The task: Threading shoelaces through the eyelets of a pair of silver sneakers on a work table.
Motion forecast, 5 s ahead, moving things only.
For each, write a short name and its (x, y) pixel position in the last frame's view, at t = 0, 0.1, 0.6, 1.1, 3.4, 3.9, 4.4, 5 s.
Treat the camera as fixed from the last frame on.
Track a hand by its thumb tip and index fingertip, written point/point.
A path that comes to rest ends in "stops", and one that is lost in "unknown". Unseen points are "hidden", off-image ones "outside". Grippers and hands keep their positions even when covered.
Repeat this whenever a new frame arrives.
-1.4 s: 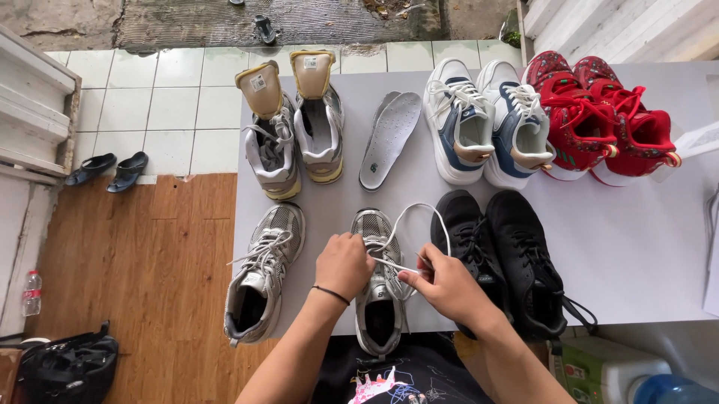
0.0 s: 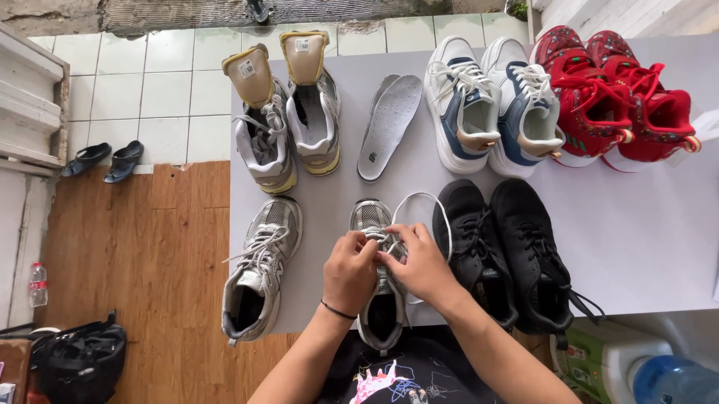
silver mesh sneaker: (377, 277) (377, 277) (378, 275) (378, 273) (343, 286) (347, 285) stops
white shoelace: (393, 233) (393, 233) (389, 239) (388, 243) (389, 275) (390, 247) (370, 240) (370, 242)
left hand: (368, 247)/(369, 257) (365, 246)/(367, 256) (373, 248)/(364, 245) (368, 254)/(364, 248) (344, 267)/(340, 262) (351, 266)/(351, 266) (356, 260)/(357, 260) (361, 258)/(358, 255)
right hand: (378, 256)/(387, 232) (379, 261)/(386, 233) (392, 253)/(396, 252) (408, 263)/(415, 266) unknown

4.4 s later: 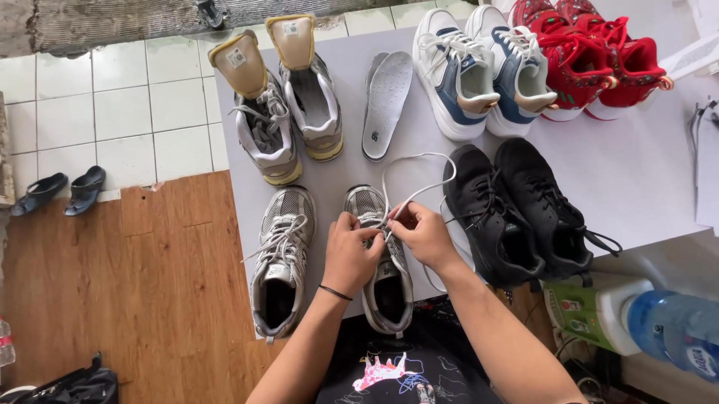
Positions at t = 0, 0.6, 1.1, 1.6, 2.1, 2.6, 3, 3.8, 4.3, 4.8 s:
white shoelace: (391, 215) (391, 217) (371, 225) (345, 234) (367, 228) (352, 245) (367, 230) (358, 235) (368, 223) (373, 222)
left hand: (381, 237)/(381, 237) (385, 235)/(380, 233) (329, 231)/(329, 232) (249, 266)/(252, 257) (361, 242)/(348, 245) (316, 245)/(304, 252) (363, 248)/(346, 251) (323, 264)/(318, 276) (343, 251)/(347, 229) (351, 241)/(351, 244)
right hand: (389, 223)/(390, 215) (387, 220)/(387, 224) (383, 235)/(380, 224) (382, 238)/(386, 234) (375, 237)/(402, 231) (380, 237)/(389, 234) (370, 246)/(390, 232) (383, 239)/(393, 238) (371, 258)/(370, 252) (365, 256)/(365, 245)

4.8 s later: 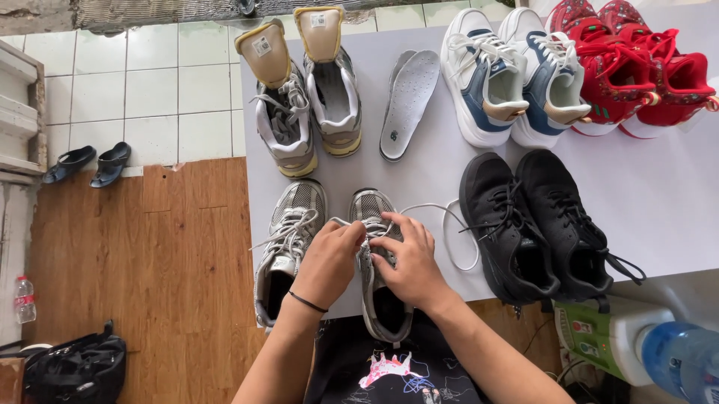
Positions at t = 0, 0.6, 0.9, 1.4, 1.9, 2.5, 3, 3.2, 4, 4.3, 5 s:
white shoelace: (382, 223) (377, 227) (376, 228) (371, 225) (369, 229) (385, 268) (374, 238) (377, 243) (384, 251) (387, 260) (384, 231)
left hand: (358, 241)/(358, 244) (362, 244)/(358, 247) (362, 250)/(358, 244) (367, 254)/(361, 247) (359, 259)/(360, 245) (357, 257)/(355, 241) (360, 256)/(351, 228) (359, 257)/(351, 227) (362, 257)/(361, 230) (361, 256)/(363, 237) (367, 270)/(366, 245)
right hand: (371, 257)/(372, 246) (366, 253)/(371, 248) (367, 255)/(370, 248) (371, 255)/(365, 245) (368, 258)/(371, 263) (553, 372)/(552, 382) (377, 268)/(383, 259) (393, 261)/(400, 266) (413, 306)/(426, 313) (444, 313)/(463, 321) (395, 230)/(392, 229)

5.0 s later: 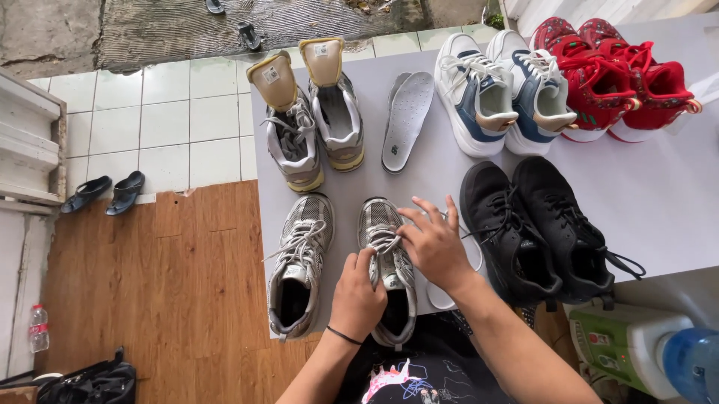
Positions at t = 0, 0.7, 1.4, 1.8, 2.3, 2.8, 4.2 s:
silver mesh sneaker: (386, 272) (383, 275) (384, 274) (387, 272) (407, 265) (416, 262) (416, 256)
white shoelace: (391, 238) (437, 252) (460, 248) (432, 257) (407, 233) (417, 235) (413, 228)
left hand: (377, 277)/(374, 253) (365, 281)/(370, 257) (386, 298)/(387, 296) (426, 360)/(434, 344) (393, 280)/(392, 257) (414, 257)/(413, 259) (415, 245)/(413, 247)
right hand: (402, 236)/(399, 235) (548, 260)/(533, 251) (714, 253)/(709, 260) (577, 304)/(569, 323) (442, 221)/(436, 224) (431, 242)/(432, 233) (419, 244)/(428, 236)

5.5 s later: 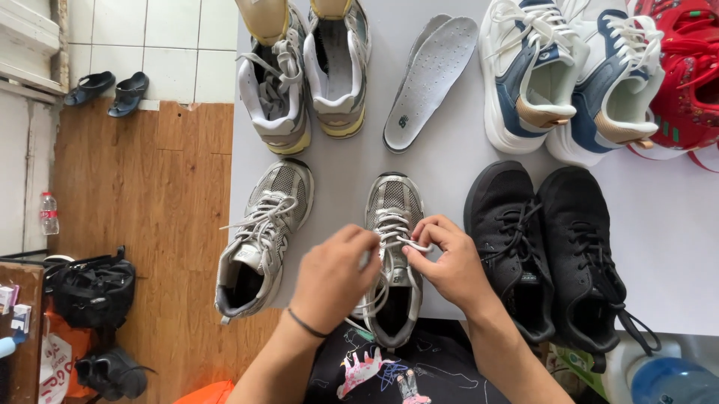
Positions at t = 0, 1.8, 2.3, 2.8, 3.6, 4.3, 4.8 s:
silver mesh sneaker: (393, 260) (395, 276) (395, 276) (389, 269) stops
white shoelace: (391, 236) (392, 246) (477, 273) (468, 241) (397, 226) stops
left hand: (377, 252)/(373, 251) (352, 307)/(376, 252) (387, 301)/(401, 271) (383, 276)/(386, 291) (382, 279)/(379, 295) (386, 281)/(378, 298) (382, 285)/(380, 296)
right hand: (405, 250)/(425, 258) (423, 248)/(408, 237) (706, 249)/(664, 206) outside (409, 261)/(408, 264) (398, 254)/(395, 250) (395, 256)/(387, 262)

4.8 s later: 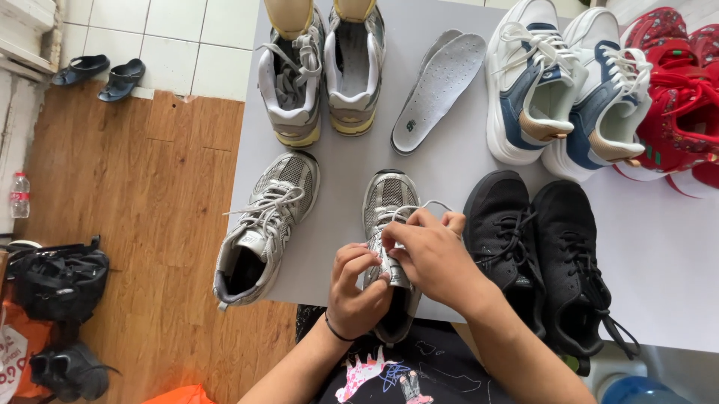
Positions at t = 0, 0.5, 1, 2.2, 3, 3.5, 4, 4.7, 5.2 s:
white shoelace: (399, 215) (390, 231) (335, 232) (367, 233) (335, 251) (367, 233) (346, 224) stops
left hand: (385, 272)/(382, 283) (364, 284)/(376, 250) (107, 227)/(89, 205) (371, 293)/(350, 308) (12, 370)/(39, 374) (349, 235)/(355, 221) (375, 240)/(373, 240) (381, 265)/(386, 252) (368, 258)/(386, 254)
right hand: (397, 247)/(389, 253) (410, 251)/(425, 233) (420, 255)/(412, 239) (390, 283)/(402, 241) (388, 286)/(395, 243) (401, 262)/(395, 263) (407, 261)/(401, 264) (416, 259)/(410, 247) (397, 237)/(391, 231)

